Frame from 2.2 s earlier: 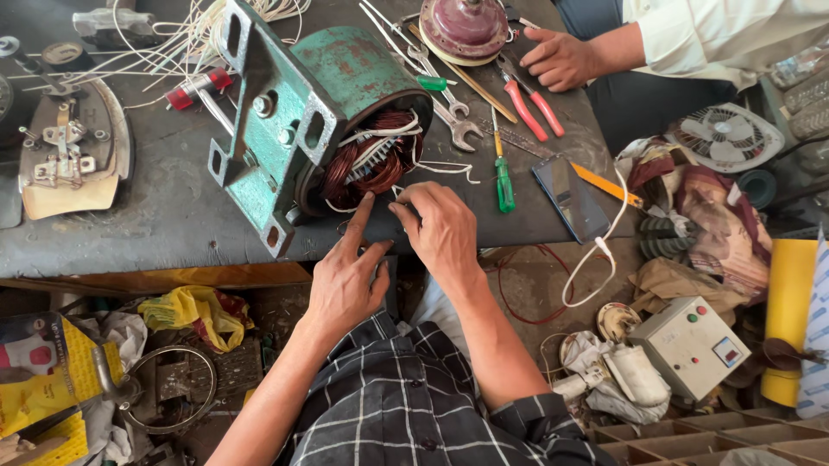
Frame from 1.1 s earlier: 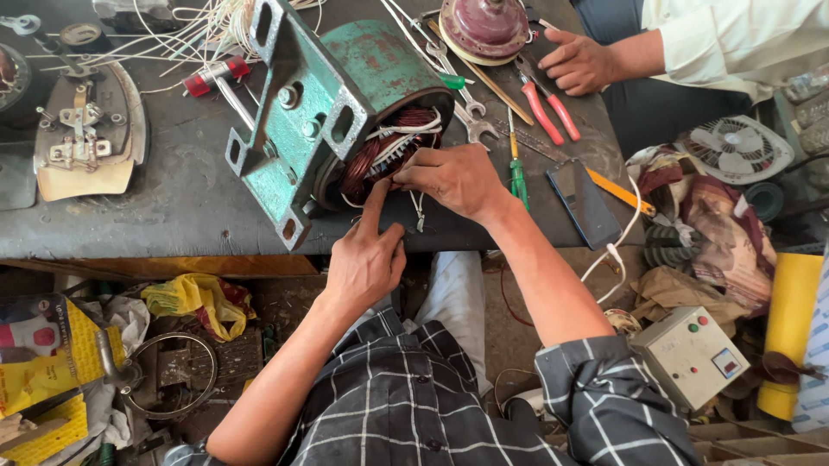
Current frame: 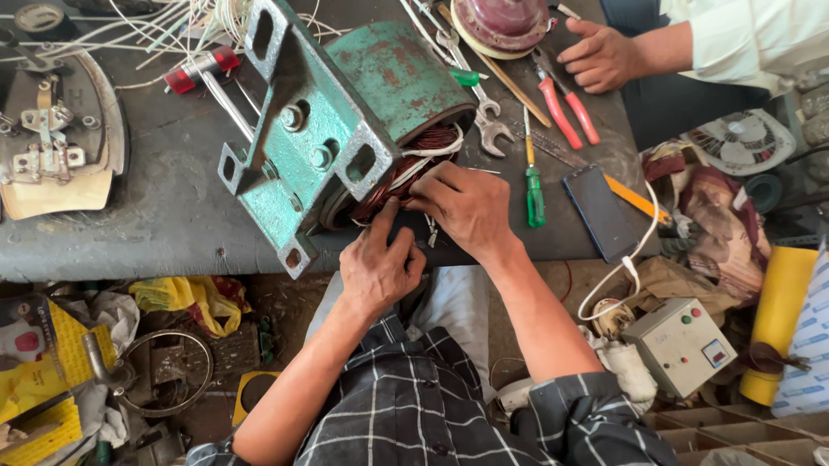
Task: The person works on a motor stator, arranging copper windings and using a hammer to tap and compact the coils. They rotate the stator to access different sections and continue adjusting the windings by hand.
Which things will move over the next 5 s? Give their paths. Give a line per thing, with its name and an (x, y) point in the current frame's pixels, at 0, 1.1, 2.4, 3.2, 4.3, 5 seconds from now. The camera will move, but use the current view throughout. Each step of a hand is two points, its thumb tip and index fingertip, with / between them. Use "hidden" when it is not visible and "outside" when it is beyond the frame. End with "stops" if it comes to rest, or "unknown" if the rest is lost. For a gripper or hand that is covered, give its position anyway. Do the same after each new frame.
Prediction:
green motor stator with copper windings: (360, 123) (360, 123) (374, 99) (373, 102) (381, 99) (376, 73)
left hand: (410, 244)/(406, 236) (422, 217)/(419, 211) (436, 228)/(416, 221) (430, 245)/(414, 226) (450, 224)/(427, 206) (220, 201)/(254, 216)
right hand: (406, 202)/(418, 187) (430, 174)/(437, 156) (441, 139)/(482, 77) (473, 150)/(505, 90) (536, 135)/(535, 118) (543, 147)/(539, 131)

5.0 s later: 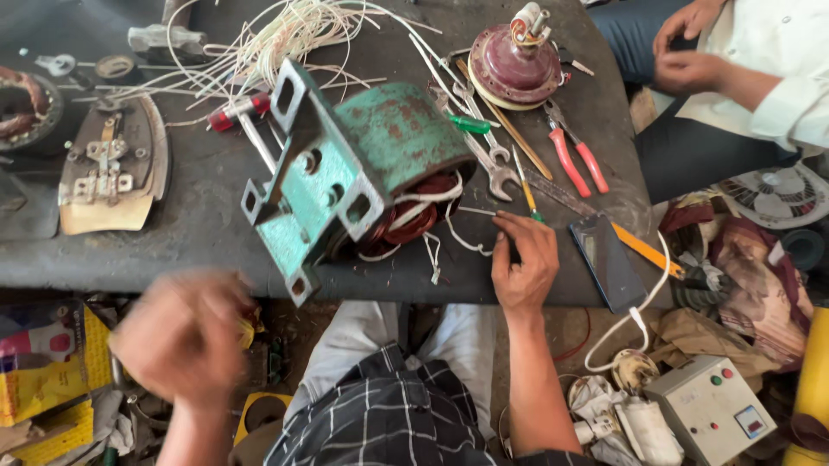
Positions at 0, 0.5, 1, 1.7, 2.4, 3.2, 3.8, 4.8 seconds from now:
green motor stator with copper windings: (363, 168) (363, 168) (363, 168) (331, 170) (323, 161) (340, 142) stops
red-tipped hammer with black grip: (263, 151) (263, 151) (264, 137) (256, 135) (119, 178) (243, 355) (430, 291) (397, 284)
left hand: (208, 286)/(234, 296) (282, 181)/(255, 113) (267, 154)/(245, 89) (259, 138)/(185, 55) (13, 123)/outside (155, 345)/(28, 321) (371, 314)/(374, 287) (368, 311)/(359, 297)
right hand: (503, 233)/(498, 219) (507, 238)/(501, 225) (505, 243)/(500, 228) (309, 202)/(313, 181) (272, 219)/(277, 204) (276, 453)/(261, 370) (416, 351)/(427, 304) (394, 340)/(403, 287)

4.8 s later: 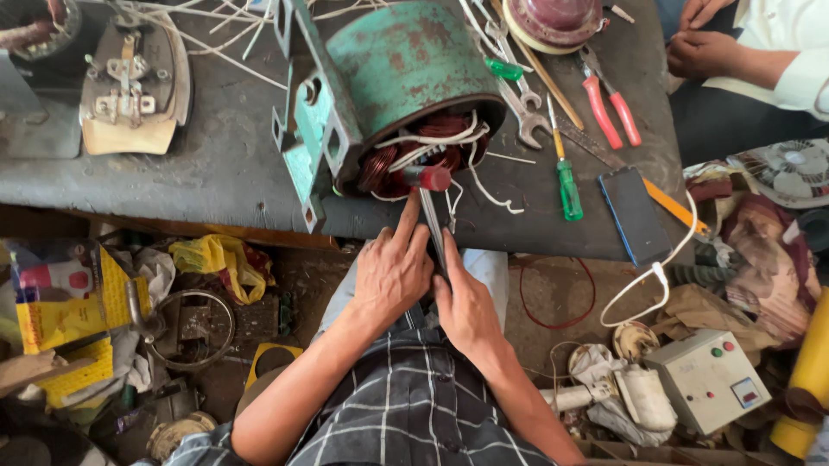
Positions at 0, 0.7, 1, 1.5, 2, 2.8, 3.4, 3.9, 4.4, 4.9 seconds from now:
red-tipped hammer with black grip: (437, 237) (472, 212) (469, 208) (477, 209) (497, 216) (473, 212) (456, 226) (444, 223) (471, 217) (476, 205)
left hand: (420, 254)/(414, 241) (424, 254)/(419, 240) (425, 254)/(418, 239) (427, 256)/(421, 241) (431, 253)/(420, 244) (430, 251)/(420, 245) (432, 252)/(421, 242) (434, 251)/(425, 236) stops
right hand: (441, 281)/(452, 234) (501, 262)/(477, 219) (505, 259)/(478, 216) (513, 260)/(485, 214) (507, 262)/(506, 221) (484, 257)/(483, 213) (459, 267)/(463, 224) (456, 268)/(455, 224) (507, 258)/(485, 222) (510, 252)/(487, 210)

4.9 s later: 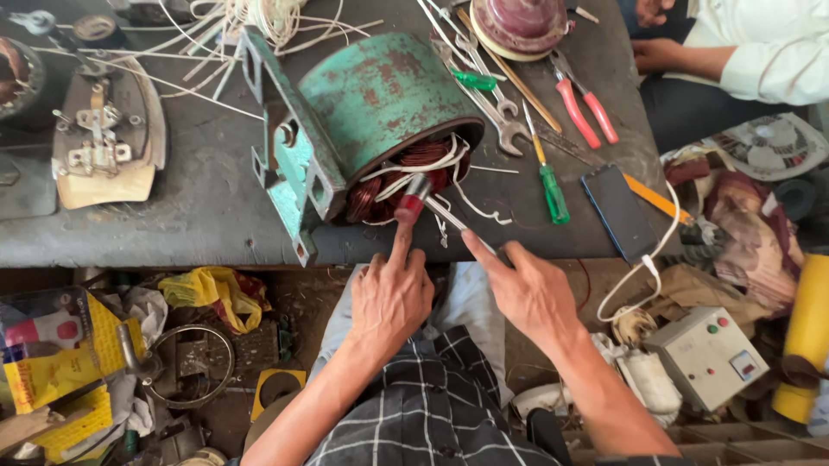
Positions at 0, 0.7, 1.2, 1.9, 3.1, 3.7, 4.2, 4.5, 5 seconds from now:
red-tipped hammer with black grip: (460, 227) (463, 250) (443, 256) (459, 236) (527, 185) (532, 206) stops
left hand: (421, 277)/(411, 267) (419, 277)/(411, 261) (422, 282)/(411, 270) (417, 284)/(407, 275) (415, 280)/(404, 277) (416, 282)/(405, 277) (397, 319)/(406, 296) (442, 271)/(444, 263) (435, 257)/(438, 258)
right hand: (499, 273)/(471, 234) (481, 293)/(474, 255) (448, 292)/(453, 250) (487, 282)/(469, 242) (452, 208)/(451, 186) (434, 198)/(433, 176) (496, 243)/(499, 225) (480, 251)/(475, 237) (450, 219)/(457, 210)

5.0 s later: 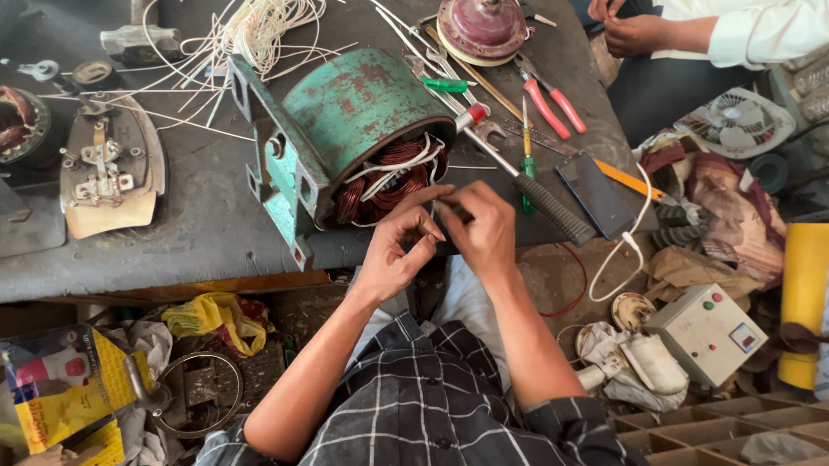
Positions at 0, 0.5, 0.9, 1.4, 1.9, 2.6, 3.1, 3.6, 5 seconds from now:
left hand: (432, 239)/(434, 240) (428, 238)/(432, 238) (421, 221)/(423, 224) (421, 229)/(425, 230) (424, 225)/(425, 229) (428, 237)/(430, 239) (428, 225)/(432, 226) (388, 265)/(394, 252) (392, 255)/(391, 211)
right hand: (442, 205)/(447, 196) (454, 189)/(459, 184) (449, 220)/(446, 214) (445, 213)/(448, 206) (444, 203)/(448, 193) (449, 195)/(443, 180) (450, 198)/(445, 184) (469, 197)/(467, 184) (426, 242)/(421, 223)

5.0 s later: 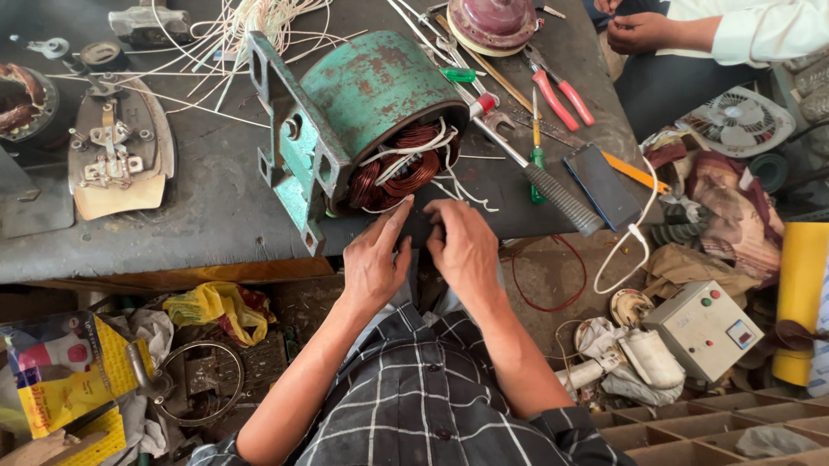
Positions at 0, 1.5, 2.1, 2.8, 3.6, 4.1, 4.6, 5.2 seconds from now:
left hand: (405, 240)/(406, 194) (392, 243)/(386, 199) (395, 242)/(385, 202) (398, 244)/(389, 206) (390, 244)/(388, 207) (397, 241)/(390, 210) stops
right hand: (439, 227)/(435, 208) (411, 208)/(412, 203) (414, 198)/(424, 195) (417, 222)/(418, 213) (416, 202)/(417, 195) (409, 211)/(417, 203) (405, 223)/(408, 205) (412, 215)/(414, 196)

